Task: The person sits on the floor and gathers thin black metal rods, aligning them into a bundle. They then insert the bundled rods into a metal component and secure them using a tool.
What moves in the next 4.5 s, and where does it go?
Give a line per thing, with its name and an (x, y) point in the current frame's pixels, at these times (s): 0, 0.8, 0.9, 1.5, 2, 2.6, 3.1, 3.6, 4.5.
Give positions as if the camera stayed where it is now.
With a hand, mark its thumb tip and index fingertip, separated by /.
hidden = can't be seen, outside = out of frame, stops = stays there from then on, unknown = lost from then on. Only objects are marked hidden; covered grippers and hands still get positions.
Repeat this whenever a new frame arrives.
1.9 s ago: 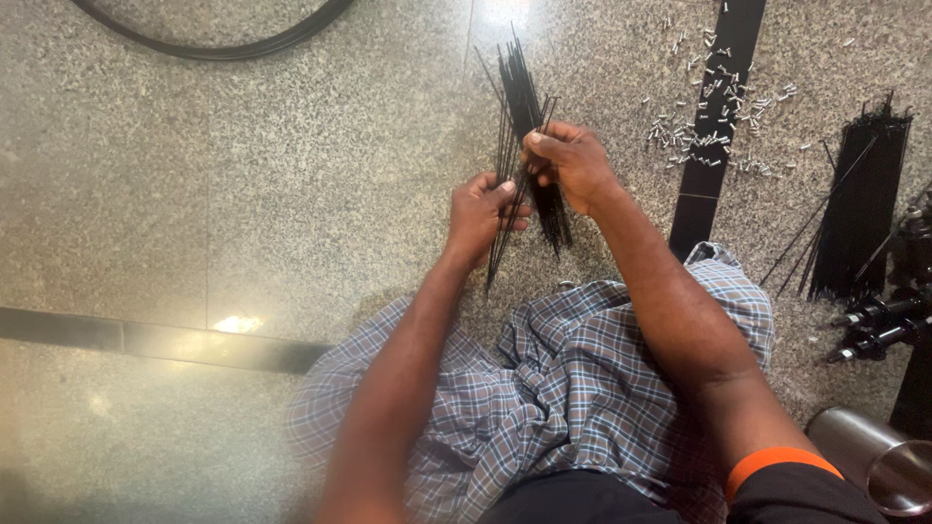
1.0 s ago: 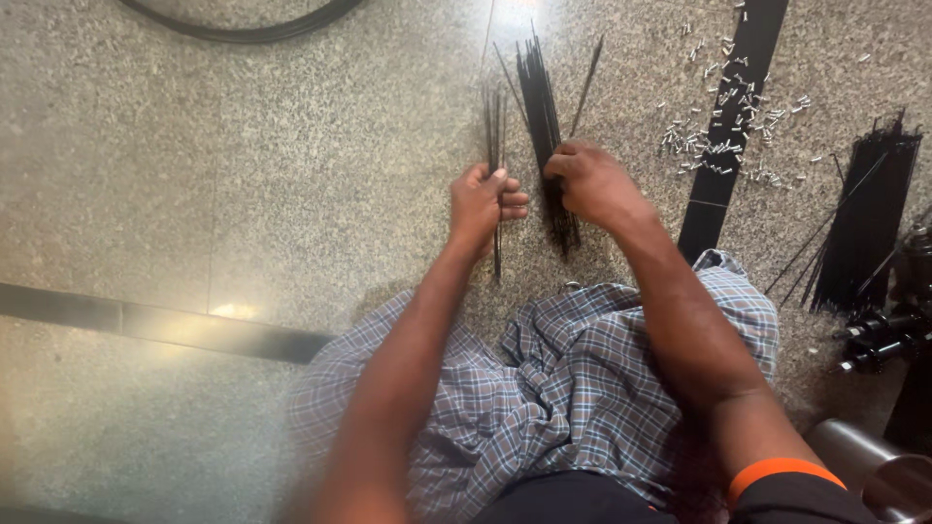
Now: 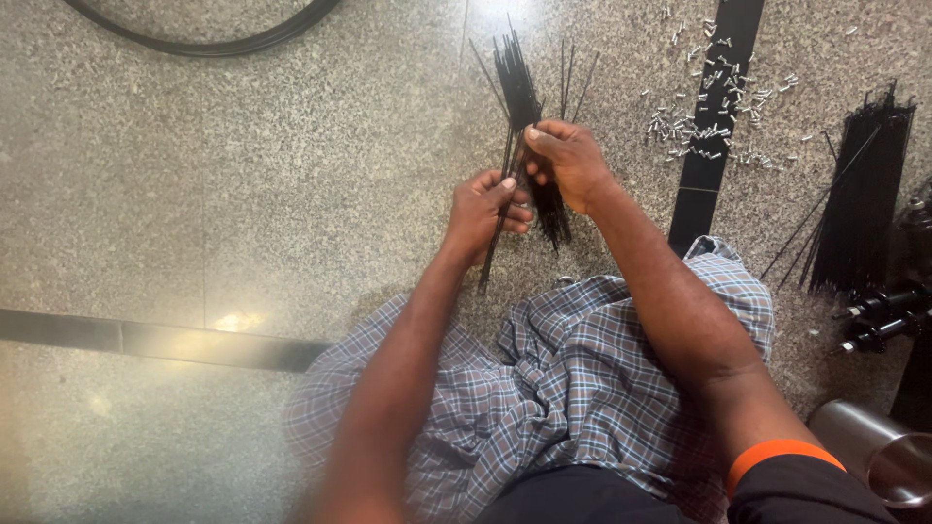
right hand: (528, 132)/(527, 145) (544, 122)/(539, 134) (545, 118)/(538, 129) (543, 122)/(538, 128) (546, 117)/(541, 116) (527, 132)/(527, 135) (532, 131)/(532, 139) (543, 124)/(537, 116) (526, 130)/(529, 138)

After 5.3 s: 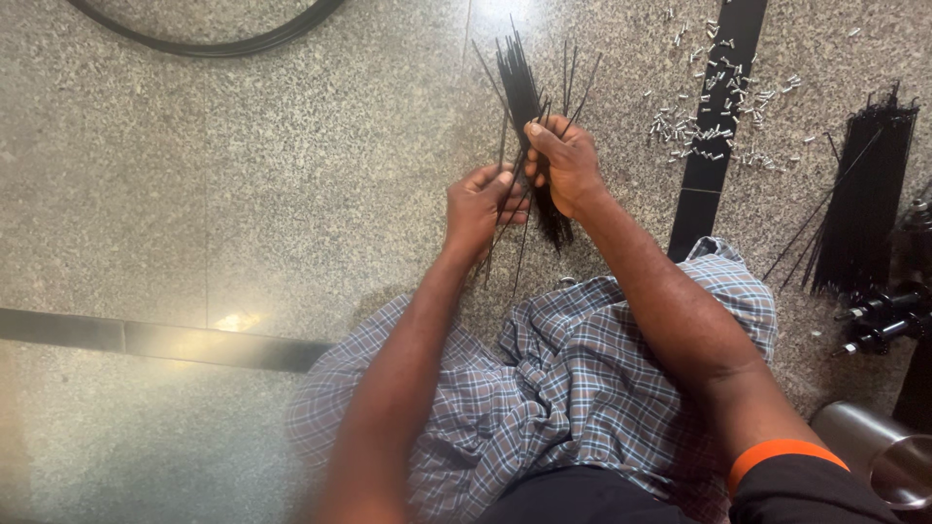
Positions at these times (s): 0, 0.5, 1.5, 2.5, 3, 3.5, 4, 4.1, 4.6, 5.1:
small handful of black spokes: (514, 189) (521, 190) (527, 187) (529, 182) (521, 186) (470, 139) (483, 158) (485, 156) (481, 151) (491, 161)
left hand: (505, 175)/(511, 167) (516, 178)/(525, 184) (517, 178)/(526, 175) (502, 172)/(500, 166) (510, 180)/(511, 174) (475, 166)/(462, 138) (496, 178)/(478, 156) (495, 175)/(478, 155) (493, 169)/(478, 161) (493, 165)/(490, 165)
right hand: (531, 126)/(532, 135) (535, 124)/(535, 132) (529, 126)/(528, 137) (573, 111)/(574, 103) (520, 136)/(522, 147) (709, 73)/(689, 72) (551, 125)/(552, 128) (543, 126)/(543, 133) (543, 133)/(540, 149) (584, 121)/(576, 122)

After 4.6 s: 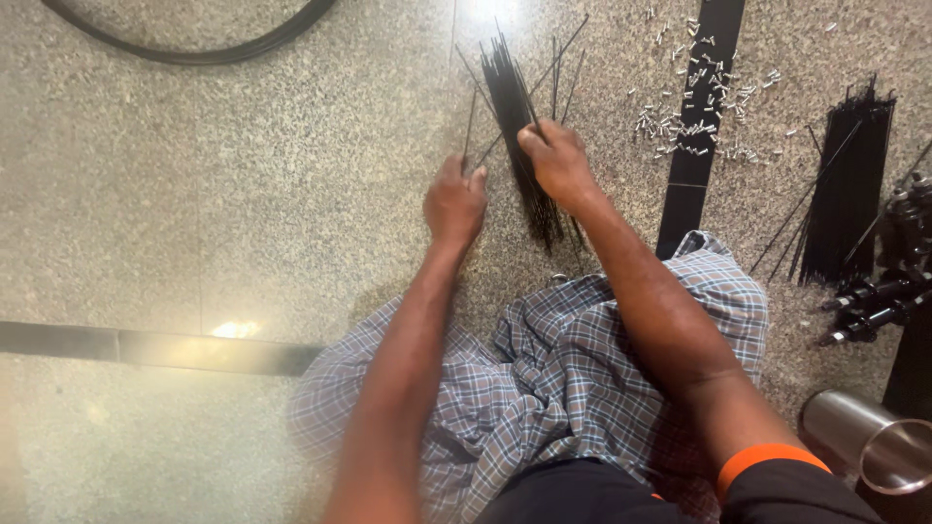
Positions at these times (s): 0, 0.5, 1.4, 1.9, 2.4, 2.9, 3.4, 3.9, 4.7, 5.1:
small handful of black spokes: (467, 153) (477, 163) (507, 166) (499, 172) (475, 172) (441, 147) (480, 151) (491, 182) (509, 262) (527, 282)
left hand: (480, 171)/(464, 162) (480, 166)/(477, 166) (516, 175)/(522, 183) (497, 179)/(508, 184) (465, 153)/(488, 153) (440, 125)/(445, 139) (507, 154)/(510, 175) (532, 178)/(502, 202) (520, 269)/(515, 265) (557, 307)/(558, 291)
right hand: (528, 133)/(525, 150) (567, 121)/(560, 122) (508, 161)/(498, 149) (493, 162)/(488, 168) (481, 206)/(465, 204) (489, 197)/(469, 197) (489, 192)/(477, 184) (473, 208)/(478, 192) (501, 234)/(497, 225) (520, 224)/(506, 224)

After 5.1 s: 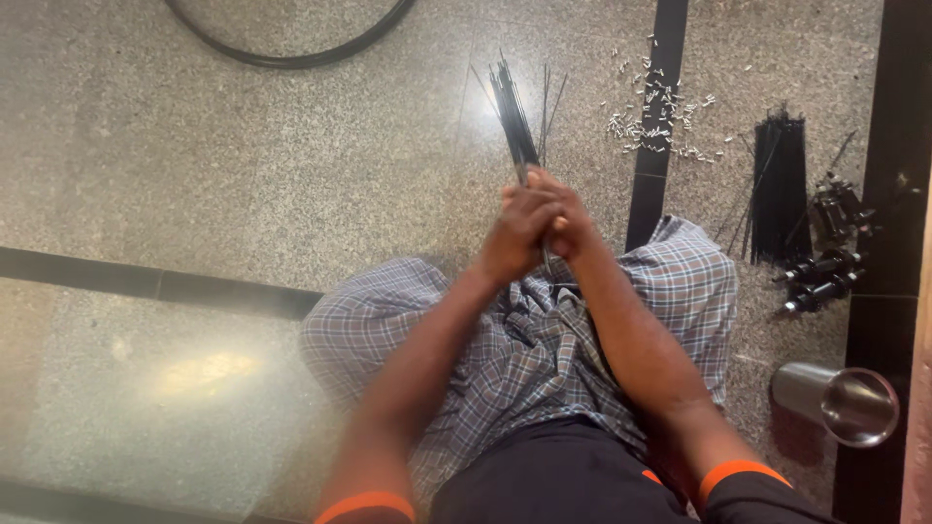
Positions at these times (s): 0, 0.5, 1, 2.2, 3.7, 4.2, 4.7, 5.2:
small handful of black spokes: (536, 215) (551, 173) (562, 117) hidden hidden hidden hidden hidden
slim bundle of black spokes: (520, 138) (520, 138) (520, 138) (521, 156) (543, 119) stops
thick bundle of black spokes: (781, 189) (781, 189) (781, 189) (781, 189) (781, 189) (785, 171) (779, 169) (753, 182)
left hand: (561, 226)/(562, 209) (547, 196)/(559, 159) (526, 169)/(514, 151) (510, 189)/(509, 176) (603, 158)/(606, 141) (772, 168)/(760, 181) (765, 159)/(750, 173) (767, 163)/(763, 181)
right hand: (530, 171)/(518, 179) (548, 142)/(537, 142) (558, 106)/(558, 89) (531, 187)/(534, 167) (693, 146)/(711, 135) (781, 181)/(819, 188) (746, 193)/(802, 184) (744, 192)/(774, 198)

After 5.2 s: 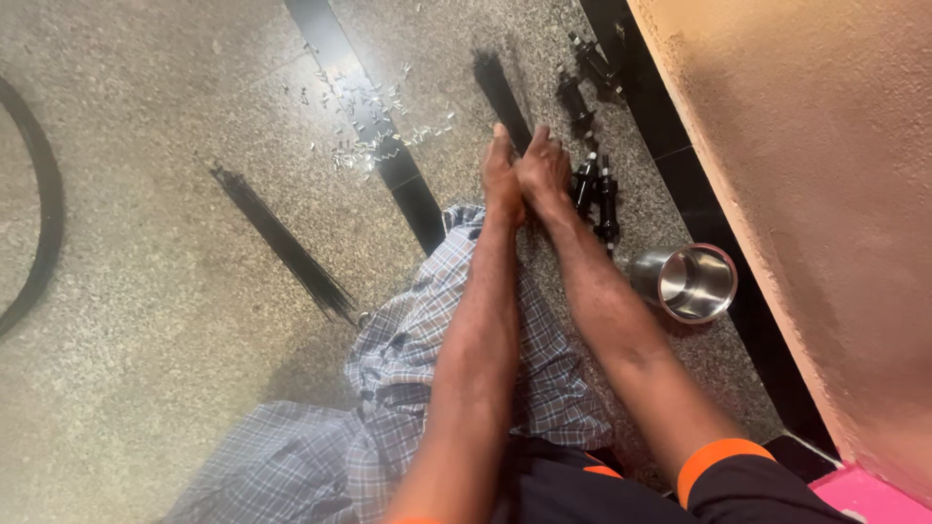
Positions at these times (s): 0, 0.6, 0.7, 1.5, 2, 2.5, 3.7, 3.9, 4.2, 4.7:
thick bundle of black spokes: (515, 131) (523, 142) (522, 144) (523, 145) (520, 152) (524, 155) (503, 170) (506, 166) (508, 167) (232, 307)
left hand: (496, 132)/(513, 137) (512, 137)/(502, 137) (513, 137)/(507, 137) (521, 143)/(525, 150) (508, 153)/(510, 159) (510, 160)/(510, 168) (533, 157)/(519, 164) (536, 153)/(526, 162) (534, 164)/(526, 173) (246, 286)/(255, 286)
right hand: (513, 149)/(541, 133) (529, 144)/(540, 148) (530, 147)/(540, 151) (531, 160)/(540, 165) (544, 152)/(538, 173) (545, 157)/(545, 170) (547, 151)/(549, 170) (543, 155)/(551, 167) (530, 153)/(544, 150) (277, 302)/(246, 290)

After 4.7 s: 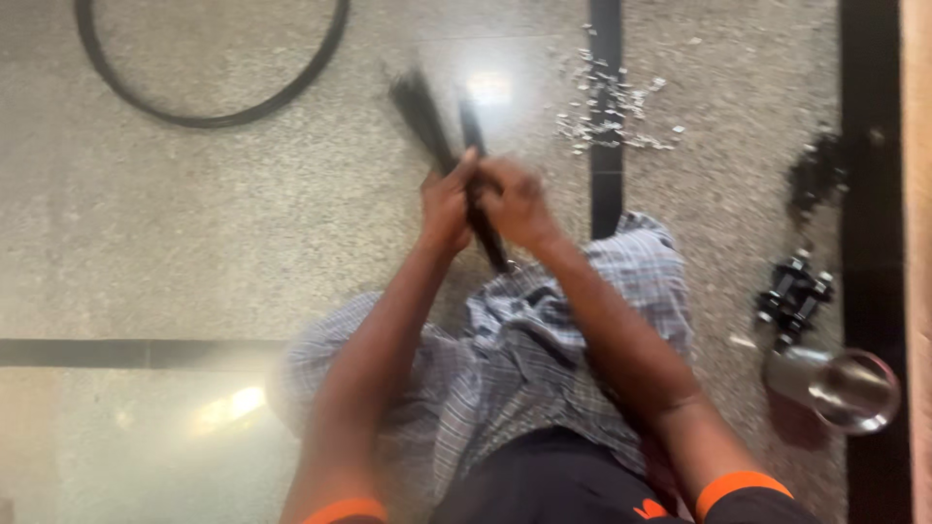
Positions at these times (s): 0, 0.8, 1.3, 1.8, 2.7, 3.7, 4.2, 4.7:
slim bundle of black spokes: (478, 160) (455, 138) hidden hidden hidden hidden hidden hidden
thick bundle of black spokes: (449, 167) (444, 142) (448, 136) (448, 147) stops
black bicycle wheel hub: (782, 291) (782, 291) (782, 291) (782, 291) (725, 254) (308, 251) (317, 229) (322, 234)
left hand: (469, 156)/(472, 161) (446, 154)/(428, 142) (441, 153)/(421, 133) (592, 172)/(595, 148) (518, 276)/(522, 271) (301, 216)/(306, 211) (326, 209)/(318, 194) (327, 210)/(323, 199)
right hand: (488, 182)/(473, 158) (459, 157)/(466, 135) (462, 158)/(469, 143) (605, 150)/(609, 138) (698, 247)/(717, 236) (453, 193)/(464, 183) (456, 161)/(474, 156) (475, 154)/(481, 148)

